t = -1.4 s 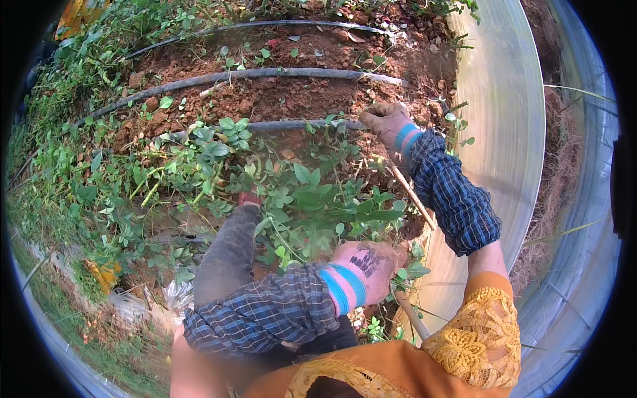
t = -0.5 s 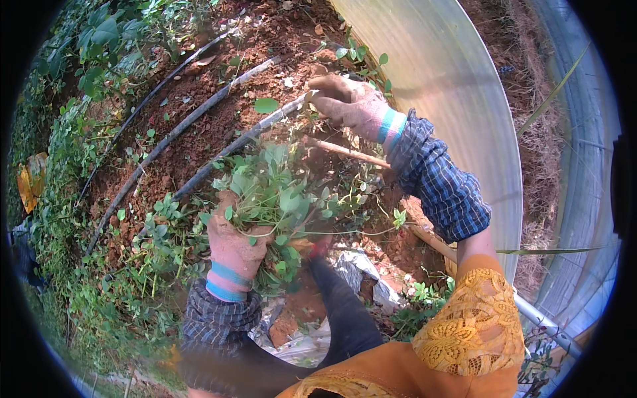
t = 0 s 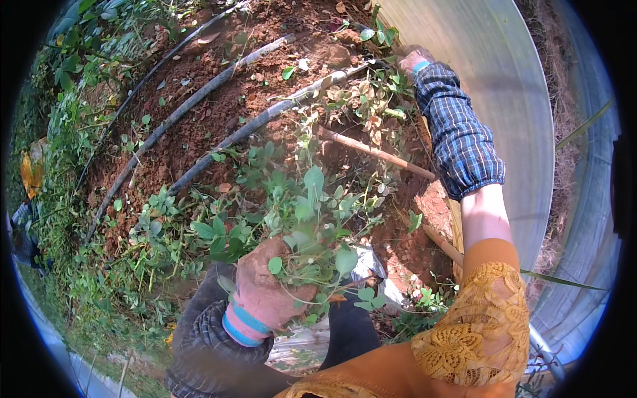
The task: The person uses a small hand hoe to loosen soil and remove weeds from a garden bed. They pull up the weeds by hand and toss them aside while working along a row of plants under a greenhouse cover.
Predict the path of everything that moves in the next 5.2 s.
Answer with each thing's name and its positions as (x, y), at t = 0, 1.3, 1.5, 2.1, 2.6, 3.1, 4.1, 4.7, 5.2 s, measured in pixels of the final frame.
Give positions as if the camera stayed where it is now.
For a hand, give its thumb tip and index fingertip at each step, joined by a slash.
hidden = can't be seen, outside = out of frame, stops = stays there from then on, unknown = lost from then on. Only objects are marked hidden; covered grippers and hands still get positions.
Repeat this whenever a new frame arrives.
small hand hoe with wooden handle: (360, 147) (355, 145) (383, 162) (427, 168) (377, 155) (396, 162) (359, 140) (347, 144) (406, 173)
bunch of leafy green weeds: (304, 239) (370, 252) (377, 249) (380, 261) (371, 295) (361, 302) (355, 278) (356, 289) (344, 281)
left hand: (314, 276)/(307, 244) (367, 280)/(369, 256) (372, 267)/(375, 252) (378, 274)/(382, 257) (353, 314)/(364, 284) (346, 327)/(353, 297) (350, 298)/(352, 269) (346, 301)/(349, 274) (336, 297)/(344, 270)
right hand: (394, 58)/(395, 55) (385, 161)/(386, 157) (415, 187)/(417, 189) (433, 225)/(425, 220) (382, 232)/(373, 217) (419, 223)/(408, 207) (374, 206)/(361, 206) (350, 209)/(330, 203) (408, 252)/(399, 252)

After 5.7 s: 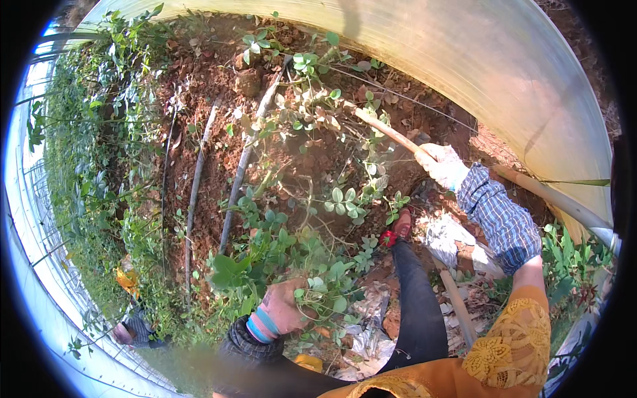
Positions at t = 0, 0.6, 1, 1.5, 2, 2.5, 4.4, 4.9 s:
small hand hoe with wooden handle: (378, 125) (376, 138) (377, 120) (369, 114) stops
bunch of leafy green weeds: (320, 291) (338, 291) (350, 286) (171, 214) (227, 121) (219, 124) (212, 127) (175, 189)
left hand: (321, 310)/(322, 287) (338, 309)/(339, 288) (344, 309)/(345, 284) (154, 234)/(150, 220) (238, 137)/(224, 130) (244, 137)/(227, 122) (242, 131)/(236, 125) (180, 201)/(182, 182)
right hand: (421, 161)/(424, 165) (406, 175)/(407, 171) (406, 169)/(405, 178) (397, 156)/(402, 145) (347, 56)/(348, 42) (350, 56)/(351, 55) (279, 15)/(277, 14) (192, 192)/(183, 172)

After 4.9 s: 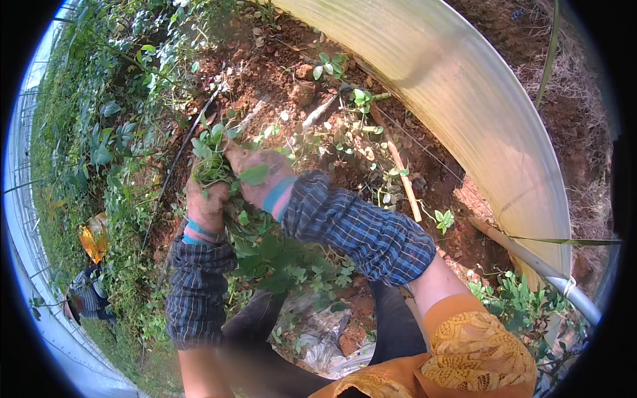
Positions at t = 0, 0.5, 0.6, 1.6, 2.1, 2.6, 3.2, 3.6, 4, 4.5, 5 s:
small hand hoe with wooden handle: (396, 159) (391, 148) (385, 143) (330, 166) (347, 154) (349, 137) (319, 96) (306, 56) (297, 33) (237, 151) (185, 230)
bunch of leafy green weeds: (214, 167) (216, 264) (240, 263) (213, 225) (230, 216) (229, 214) (237, 203) (230, 210) (262, 213) (292, 229) (269, 254)
left hand: (218, 180)/(220, 162) (172, 271)/(190, 248) (193, 272)/(212, 249) (198, 235)/(198, 220) (222, 226)/(211, 208) (232, 228)/(222, 209) (248, 219)/(229, 202) (240, 230)/(231, 212) (273, 233)/(258, 213) (298, 260)/(297, 237) (277, 280)/(279, 262)
right hand: (238, 175)/(230, 154) (398, 190)/(408, 178) (393, 186)/(399, 178) (320, 197)/(315, 199) (351, 190)/(353, 192) (356, 178)/(356, 176) (353, 158)/(351, 149) (313, 74)/(311, 75) (304, 48)/(307, 54) (271, 152)/(277, 144) (191, 219)/(196, 209)

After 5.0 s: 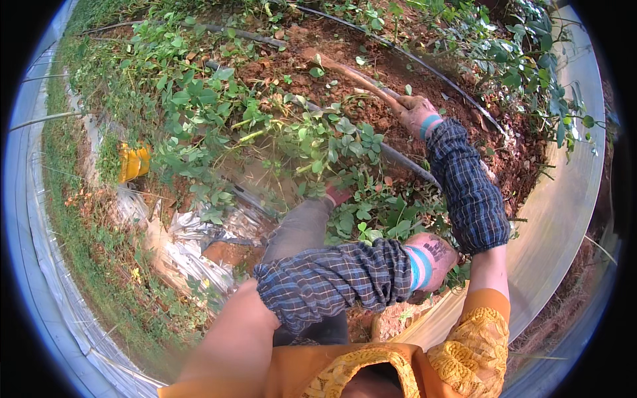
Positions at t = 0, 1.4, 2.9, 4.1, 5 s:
small hand hoe with wooden handle: (360, 81) (379, 133) hidden (396, 132) (396, 132)
bunch of leafy green weeds: (453, 267) (424, 226) (367, 218) (362, 218) (370, 234)
left hand: (429, 276)/(436, 267) (417, 254)/(414, 251) (402, 259)/(399, 260) (408, 253)/(406, 253) (399, 270)/(399, 271)
right hand: (399, 108)/(402, 106) (401, 137)/(403, 129) (325, 137)/(329, 126) (373, 91)/(362, 78) (400, 167)/(398, 165)

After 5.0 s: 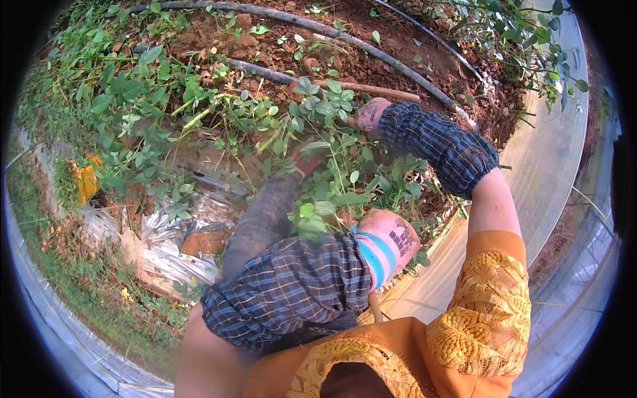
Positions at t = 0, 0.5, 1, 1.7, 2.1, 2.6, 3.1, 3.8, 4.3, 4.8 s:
small hand hoe with wooden handle: (353, 88) (353, 88) (353, 88) (353, 88) (400, 118) (461, 169) (448, 223) (383, 256) (284, 291) (259, 280)
bunch of leafy green weeds: (348, 214) (349, 210) (346, 217) (376, 90) (418, 105) (203, 81) (130, 276) (84, 274) (35, 225) (28, 232)
left hand: (387, 251)/(387, 251) (397, 250)/(397, 250) (395, 254)/(400, 248) (358, 98)/(373, 89) (415, 138)/(381, 102) (140, 158)/(160, 141) (129, 326)/(130, 322) (86, 322)/(93, 320) unknown
right hand: (369, 125)/(366, 123) (435, 123)/(425, 113) (423, 113)/(420, 101) (454, 96)/(450, 73) (441, 137)/(444, 115) (466, 236)/(463, 233) (429, 246)/(428, 252) (301, 248)/(301, 256) (175, 219)/(177, 229) (165, 220)/(168, 229)

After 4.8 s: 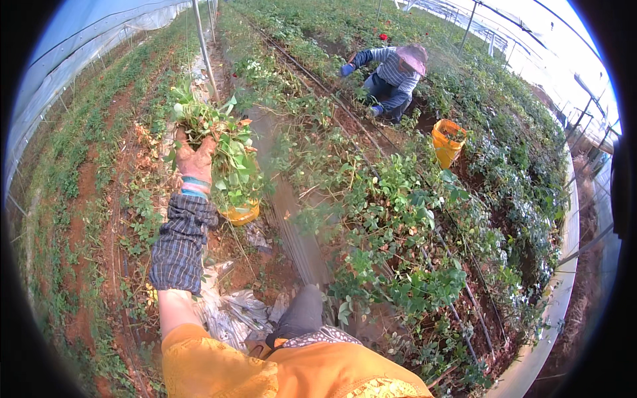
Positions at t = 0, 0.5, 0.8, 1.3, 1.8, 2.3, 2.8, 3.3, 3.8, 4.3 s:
small hand hoe with wooden handle: (440, 378) (427, 356) (431, 368) (402, 379) outside outside (427, 383) (421, 379) outside outside
bunch of leafy green weeds: (214, 134) (229, 105) (233, 173) (239, 179) (239, 179) (239, 179) (239, 179) (239, 179) hidden hidden
left hand: (185, 139)/(178, 127) (229, 116)/(222, 101) (239, 185)/(240, 177) (270, 251)/(270, 249) (302, 286)/(303, 278) (304, 293)/(306, 285) (316, 290)/(319, 282) (345, 297)/(349, 290) (473, 311)/(484, 303) (474, 297)/(475, 295)
right hand: (419, 336)/(413, 341) (408, 351)/(401, 355) (403, 384)/(395, 388) (368, 384)/(362, 387) outside outside outside outside outside outside

